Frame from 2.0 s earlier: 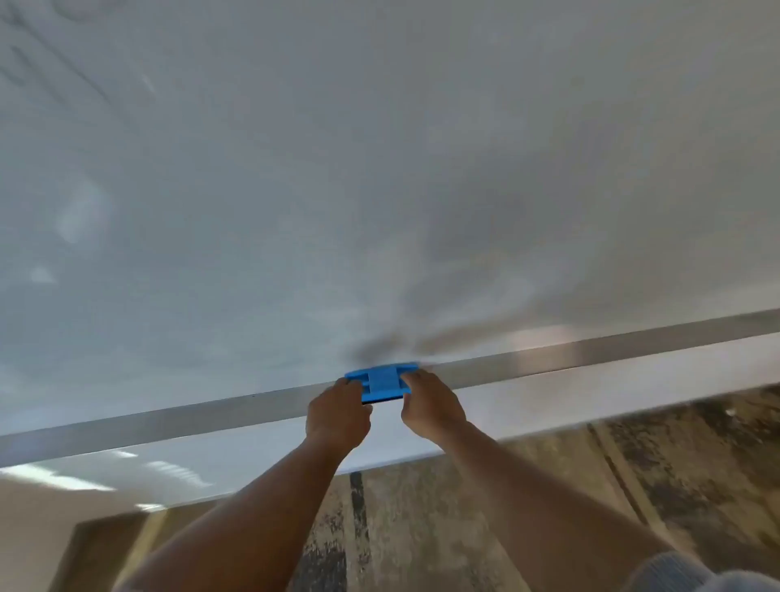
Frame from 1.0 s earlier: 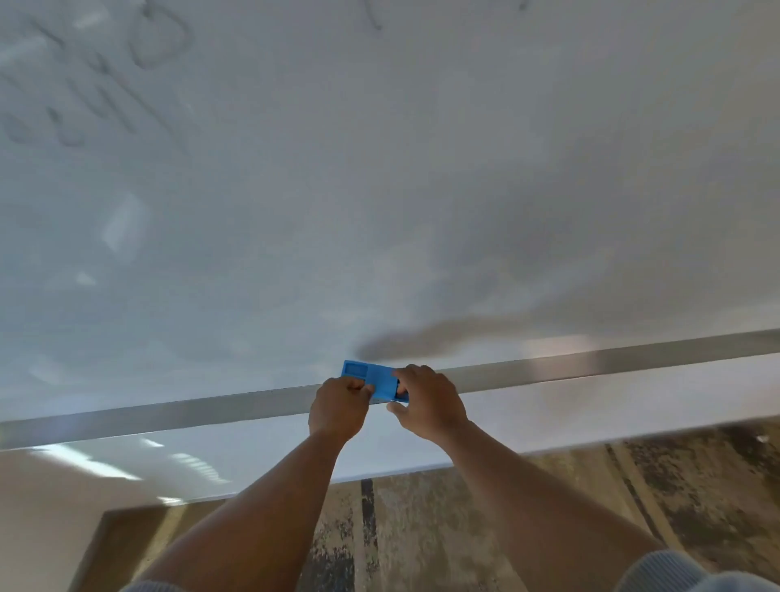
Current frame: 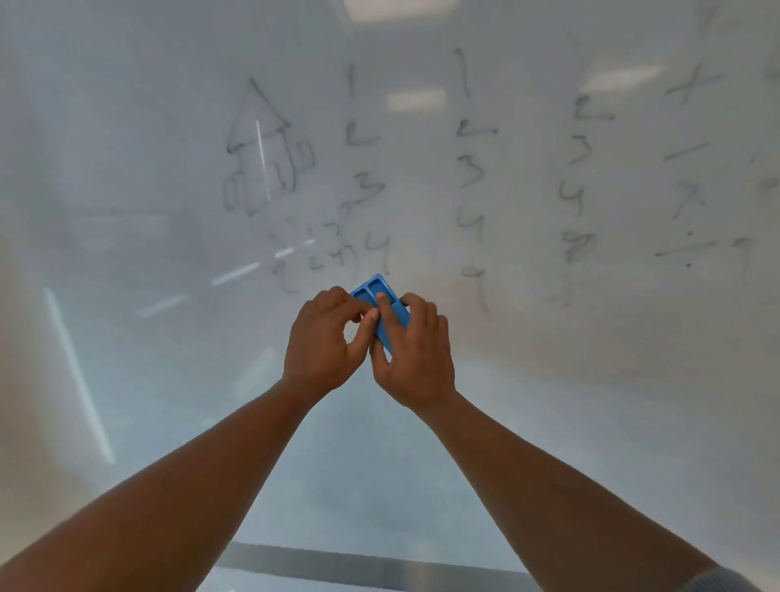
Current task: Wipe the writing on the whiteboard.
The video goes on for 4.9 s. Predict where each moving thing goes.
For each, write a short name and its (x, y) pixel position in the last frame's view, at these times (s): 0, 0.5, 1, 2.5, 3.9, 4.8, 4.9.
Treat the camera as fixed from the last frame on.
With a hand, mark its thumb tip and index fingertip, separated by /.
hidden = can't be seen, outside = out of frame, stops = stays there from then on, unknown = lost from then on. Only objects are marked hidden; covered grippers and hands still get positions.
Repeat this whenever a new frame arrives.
blue whiteboard eraser: (389, 314) (272, 172) (248, 92) (253, 185) (242, 134) (297, 150) (339, 131)
left hand: (371, 312)/(370, 317) (197, 174)/(192, 151) (187, 162)/(176, 129) (191, 195)/(174, 156) (201, 217)/(183, 181) (253, 164)/(239, 126) (262, 159)/(247, 120)
right hand: (375, 334)/(387, 294) (261, 198)/(274, 160) (236, 115)/(257, 86) (245, 199)/(261, 174) (225, 143)/(252, 133) (285, 162)/(306, 144) (323, 140)/(348, 127)

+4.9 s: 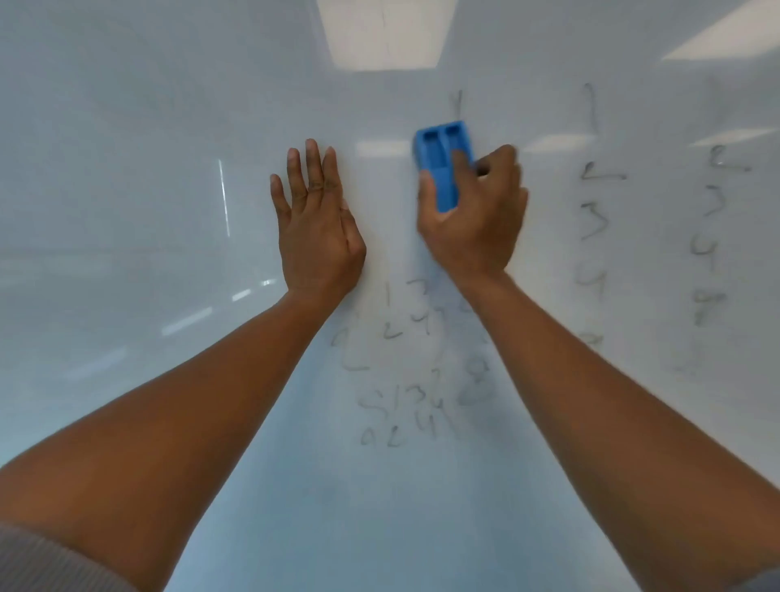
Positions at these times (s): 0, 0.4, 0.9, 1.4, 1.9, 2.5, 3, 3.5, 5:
blue whiteboard eraser: (447, 168) (423, 133) (421, 143) (458, 183) (452, 240) (417, 283) (393, 351) (360, 363) (339, 335)
left hand: (337, 198)/(318, 148) (350, 187)/(333, 135) (347, 195)/(335, 142) (323, 241)/(319, 190) (294, 283)/(292, 235) (292, 300)/(285, 253) (294, 322)/(287, 275) (295, 330)/(287, 281) (302, 336)/(286, 294)
right hand: (429, 178)/(456, 164) (407, 147)/(431, 132) (404, 162)/(430, 146) (434, 188)/(464, 176) (429, 244)/(461, 229) (393, 287)/(422, 271) (377, 358)/(402, 336) (345, 378)/(363, 347) (322, 345)/(350, 318)

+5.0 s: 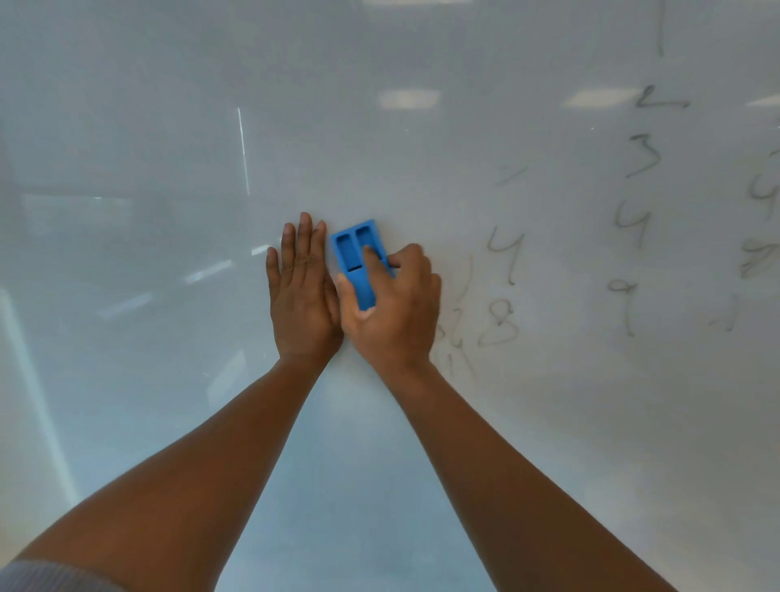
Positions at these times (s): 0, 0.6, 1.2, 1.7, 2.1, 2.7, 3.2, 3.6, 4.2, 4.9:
blue whiteboard eraser: (363, 267) (509, 173) (477, 180) (508, 232) (546, 308) (485, 351) (408, 365) (437, 349) (405, 326) (405, 331)
left hand: (325, 269)/(311, 225) (413, 204)/(399, 153) (423, 215)/(415, 164) (417, 217)/(411, 167) (403, 239)/(400, 190) (354, 282)/(352, 236) (334, 299)/(331, 256) (332, 300)/(329, 258) stops
right hand: (346, 276)/(374, 251) (489, 181)/(520, 164) (459, 190)/(487, 169) (486, 239)/(519, 220) (525, 310)/(554, 296) (467, 357)/(494, 337) (396, 375)/(417, 352) (415, 352)/(446, 333) (388, 337)/(413, 314) (392, 346)/(411, 320)

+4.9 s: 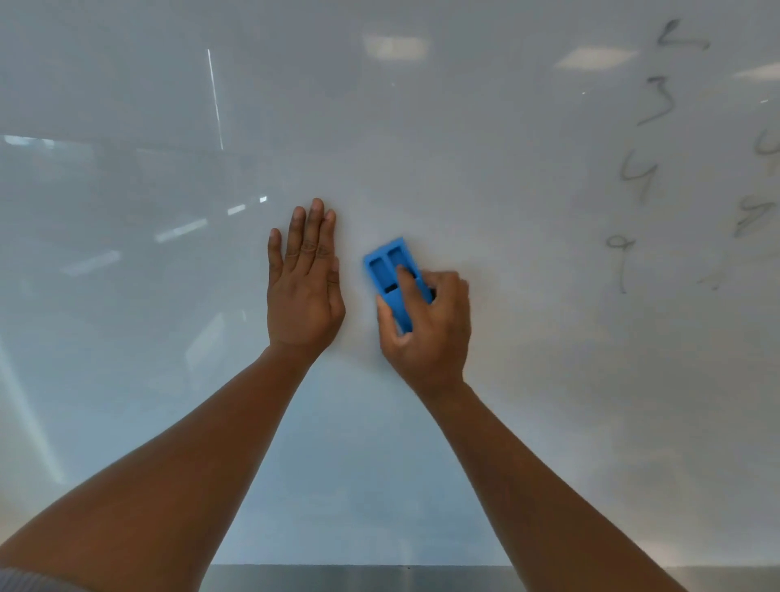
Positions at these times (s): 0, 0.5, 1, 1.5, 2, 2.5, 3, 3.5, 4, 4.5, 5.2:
blue whiteboard eraser: (400, 284) (434, 158) (490, 95) outside outside outside (711, 10) (678, 91) (656, 139) (639, 200) (687, 246)
left hand: (323, 256)/(318, 209) (330, 193)/(310, 144) (332, 179)/(312, 127) (392, 133)/(377, 75) (538, 63)/outside (602, 54)/outside (594, 59)/outside (594, 67)/outside (590, 70)/(590, 2) (581, 104)/(577, 40) (570, 141)/(564, 83)
right hand: (387, 300)/(406, 273) (413, 170)/(441, 144) (463, 105)/(498, 82) outside outside outside (690, 30)/(721, 9) (660, 106)/(690, 78) (637, 149)/(667, 122) (620, 212)/(647, 185) (667, 249)/(695, 230)

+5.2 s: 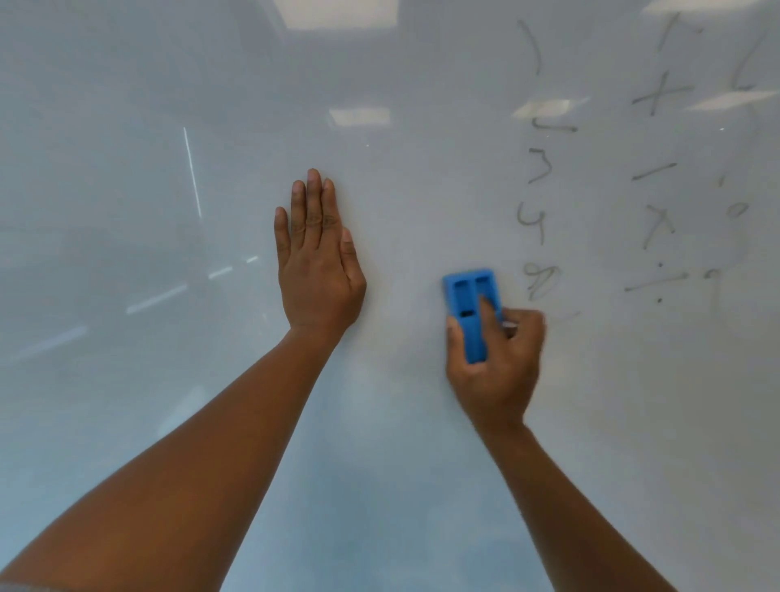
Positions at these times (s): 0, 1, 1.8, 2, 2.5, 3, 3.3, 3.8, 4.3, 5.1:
blue whiteboard eraser: (474, 315) (533, 323) (588, 290) (559, 236) (573, 135) (581, 89) (546, 176) (500, 63) (516, 205) (700, 54)
left hand: (335, 231)/(317, 182) (465, 196)/(456, 140) (466, 209)/(459, 156) (466, 208)/(459, 155) (465, 144)/(457, 85) (465, 143)/(458, 83) (463, 144)/(457, 85) (466, 146)/(458, 90) (458, 149)/(454, 93) (516, 130)/(497, 76)
right hand: (455, 320)/(482, 299) (515, 336)/(540, 301) (566, 297)/(596, 274) (542, 242)/(569, 222) (551, 141)/(582, 129) (560, 91)/(591, 88) (529, 183)/(558, 162) (482, 75)/(506, 66) (498, 221)/(521, 193) (679, 60)/(707, 54)

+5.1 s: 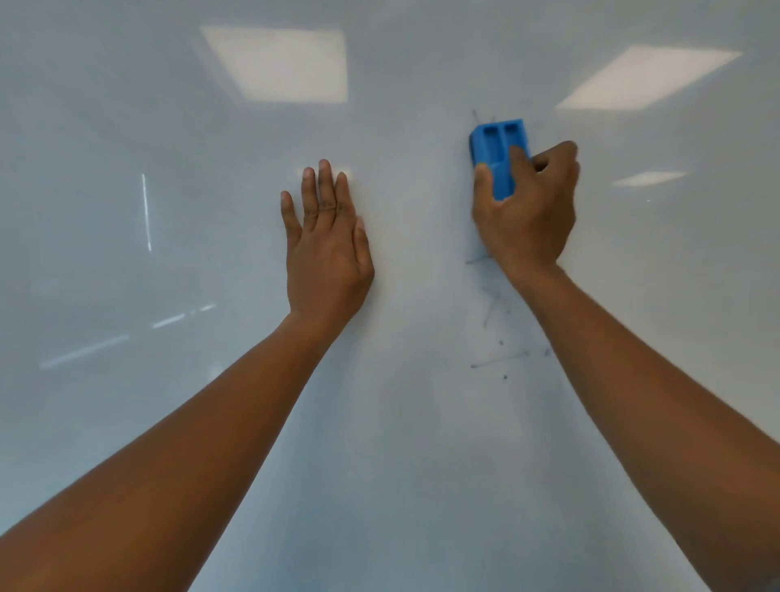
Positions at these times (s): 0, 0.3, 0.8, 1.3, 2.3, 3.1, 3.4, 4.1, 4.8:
blue whiteboard eraser: (502, 161) (468, 136) (494, 134) (493, 118) (512, 194) (502, 284) (479, 265) (509, 341) (524, 337)
left hand: (349, 217)/(330, 169) (422, 217)/(409, 170) (434, 219)/(419, 173) (434, 220)/(419, 173) (430, 225)/(417, 178) (427, 237)/(416, 189) (427, 237)/(416, 189) (425, 240)/(416, 193) (426, 243)/(416, 196)
right hand: (482, 166)/(512, 161) (452, 143)/(479, 135) (475, 140)/(502, 132) (473, 119)/(500, 117) (493, 198)/(520, 192) (483, 289)/(511, 268) (463, 272)/(488, 254) (491, 343)/(518, 322) (504, 338)/(534, 320)

